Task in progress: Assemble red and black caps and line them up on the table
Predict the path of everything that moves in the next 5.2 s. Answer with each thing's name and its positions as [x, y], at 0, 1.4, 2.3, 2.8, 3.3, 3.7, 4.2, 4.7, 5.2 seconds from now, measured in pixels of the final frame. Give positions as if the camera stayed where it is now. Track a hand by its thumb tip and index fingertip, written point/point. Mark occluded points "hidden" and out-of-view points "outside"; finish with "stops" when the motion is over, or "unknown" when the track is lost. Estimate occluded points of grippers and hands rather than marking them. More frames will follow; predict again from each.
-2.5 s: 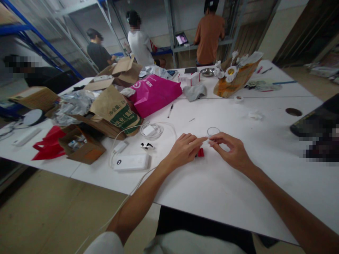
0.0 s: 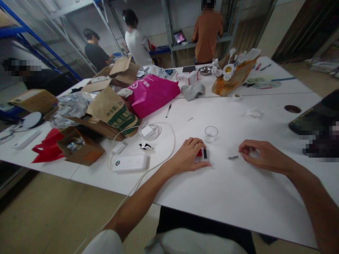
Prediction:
left hand: [212, 168]/[207, 150] [210, 164]/[204, 148] [209, 162]/[204, 145] [190, 124]/[191, 134] [183, 119]/[180, 132] [186, 121]/[176, 133] [187, 122]/[175, 134] [188, 124]/[176, 134] [188, 125]/[176, 134]
right hand: [241, 155]/[241, 154] [241, 158]/[238, 157] [243, 147]/[243, 145] [257, 125]/[257, 135] [250, 119]/[259, 131] [245, 123]/[260, 135] [243, 126]/[263, 136] stops

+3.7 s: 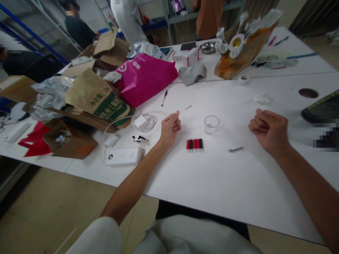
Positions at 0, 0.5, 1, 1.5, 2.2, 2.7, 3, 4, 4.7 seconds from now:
left hand: [182, 111]/[172, 124] [184, 112]/[170, 125] [185, 113]/[171, 125] [185, 115]/[172, 126] stops
right hand: [252, 112]/[268, 126] [249, 115]/[272, 126] [247, 117]/[271, 127] [247, 117]/[271, 127] [244, 117]/[267, 130] [238, 140]/[240, 134] [238, 156]/[237, 146] [239, 154]/[237, 151] [239, 156]/[238, 151]

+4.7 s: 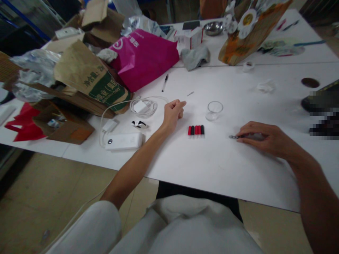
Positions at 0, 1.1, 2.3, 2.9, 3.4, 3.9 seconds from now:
right hand: [239, 141]/[238, 137] [240, 142]/[239, 137] [242, 142]/[241, 137] [243, 141]/[242, 135] [273, 112]/[270, 119] [284, 104]/[283, 122]

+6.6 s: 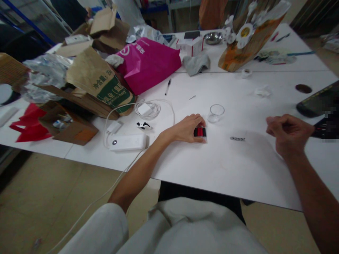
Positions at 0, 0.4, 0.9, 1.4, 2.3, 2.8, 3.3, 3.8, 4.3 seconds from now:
left hand: [206, 143]/[205, 129] [202, 146]/[203, 128] [201, 145]/[202, 129] [202, 146]/[202, 130] [197, 145]/[200, 128] [199, 145]/[200, 129] [202, 144]/[198, 130] [202, 144]/[198, 130] [201, 143]/[201, 129]

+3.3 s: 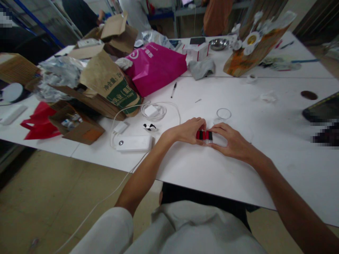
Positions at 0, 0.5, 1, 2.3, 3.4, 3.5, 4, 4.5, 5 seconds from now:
left hand: [208, 147]/[204, 133] [208, 146]/[204, 133] [207, 146]/[207, 131] [211, 132]/[206, 125] [193, 98]/[192, 107] [194, 99]/[192, 108] [208, 111]/[204, 124] [212, 118]/[207, 128] [212, 119]/[206, 130]
right hand: [209, 144]/[206, 133] [209, 143]/[207, 132] [209, 143]/[206, 132] [244, 122]/[248, 118] [273, 103]/[275, 115] stops

